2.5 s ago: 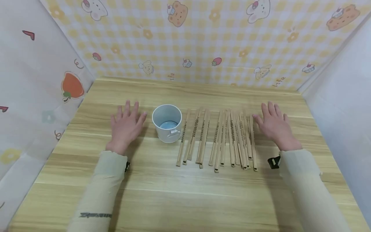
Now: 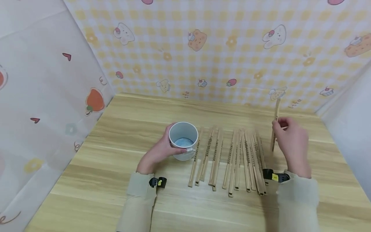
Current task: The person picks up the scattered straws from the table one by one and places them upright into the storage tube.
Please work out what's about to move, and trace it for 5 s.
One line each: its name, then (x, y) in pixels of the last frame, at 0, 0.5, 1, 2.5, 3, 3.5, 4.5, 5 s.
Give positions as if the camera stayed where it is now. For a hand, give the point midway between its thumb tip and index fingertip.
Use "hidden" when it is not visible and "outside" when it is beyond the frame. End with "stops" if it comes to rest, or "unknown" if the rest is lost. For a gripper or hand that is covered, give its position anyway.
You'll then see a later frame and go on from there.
straw in brown paper wrapper: (275, 124) (252, 111) (228, 104) (179, 124) stops
right hand: (274, 122) (253, 105) (228, 99) (176, 121) (175, 124) (184, 119) (232, 118) (256, 127)

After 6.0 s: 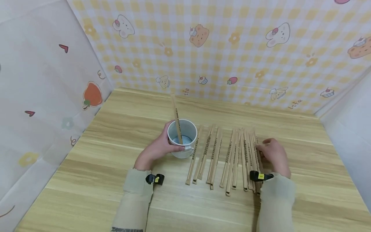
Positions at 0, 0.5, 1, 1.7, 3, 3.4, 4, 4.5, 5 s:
straw in brown paper wrapper: (257, 153) (256, 152) (265, 143) (268, 125) (203, 100) (189, 110) (184, 114) (183, 117) (179, 118)
right hand: (259, 145) (256, 148) (265, 140) (269, 120) (199, 105) (188, 113) (183, 120) (183, 121) (201, 117)

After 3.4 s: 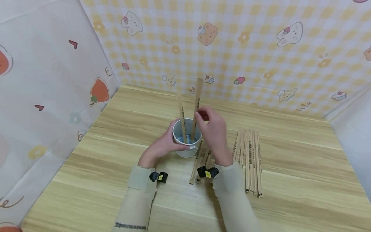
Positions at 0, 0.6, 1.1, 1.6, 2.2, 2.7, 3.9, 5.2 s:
straw in brown paper wrapper: (197, 110) (190, 114) (190, 116) (185, 117) stops
straw in brown paper wrapper: (260, 163) (260, 163) (260, 163) (260, 163) (260, 163) (260, 163) (254, 160) (251, 136)
right hand: (194, 112) (189, 120) (189, 120) (208, 117) (251, 128) (260, 144) (254, 154) (253, 130)

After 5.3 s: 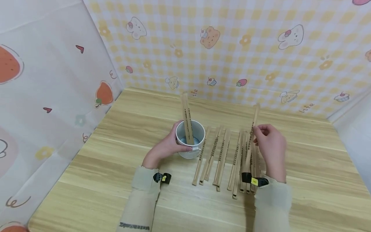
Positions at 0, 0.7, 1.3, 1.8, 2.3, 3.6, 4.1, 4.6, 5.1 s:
straw in brown paper wrapper: (252, 135) (247, 110) (222, 108) (203, 117) (196, 120) stops
right hand: (254, 128) (249, 109) (223, 108) (203, 115) (196, 120) (239, 115) (256, 123) (263, 136) (258, 146)

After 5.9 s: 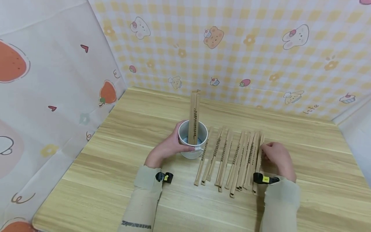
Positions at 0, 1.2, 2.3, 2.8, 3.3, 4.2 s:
straw in brown paper wrapper: (259, 162) (259, 145) (245, 105) (224, 105) (206, 115) (198, 119)
right hand: (262, 150) (261, 131) (243, 103) (221, 105) (205, 112) (197, 120)

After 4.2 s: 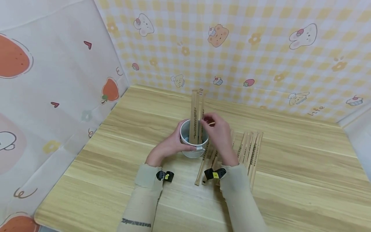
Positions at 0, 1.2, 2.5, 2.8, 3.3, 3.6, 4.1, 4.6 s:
straw in brown paper wrapper: (256, 159) (256, 159) (256, 158) (258, 157) (268, 143) (271, 132) (268, 123) (262, 112)
right hand: (200, 119) (258, 121) (258, 145) (258, 144) (267, 132) (271, 124) (268, 115) (256, 108)

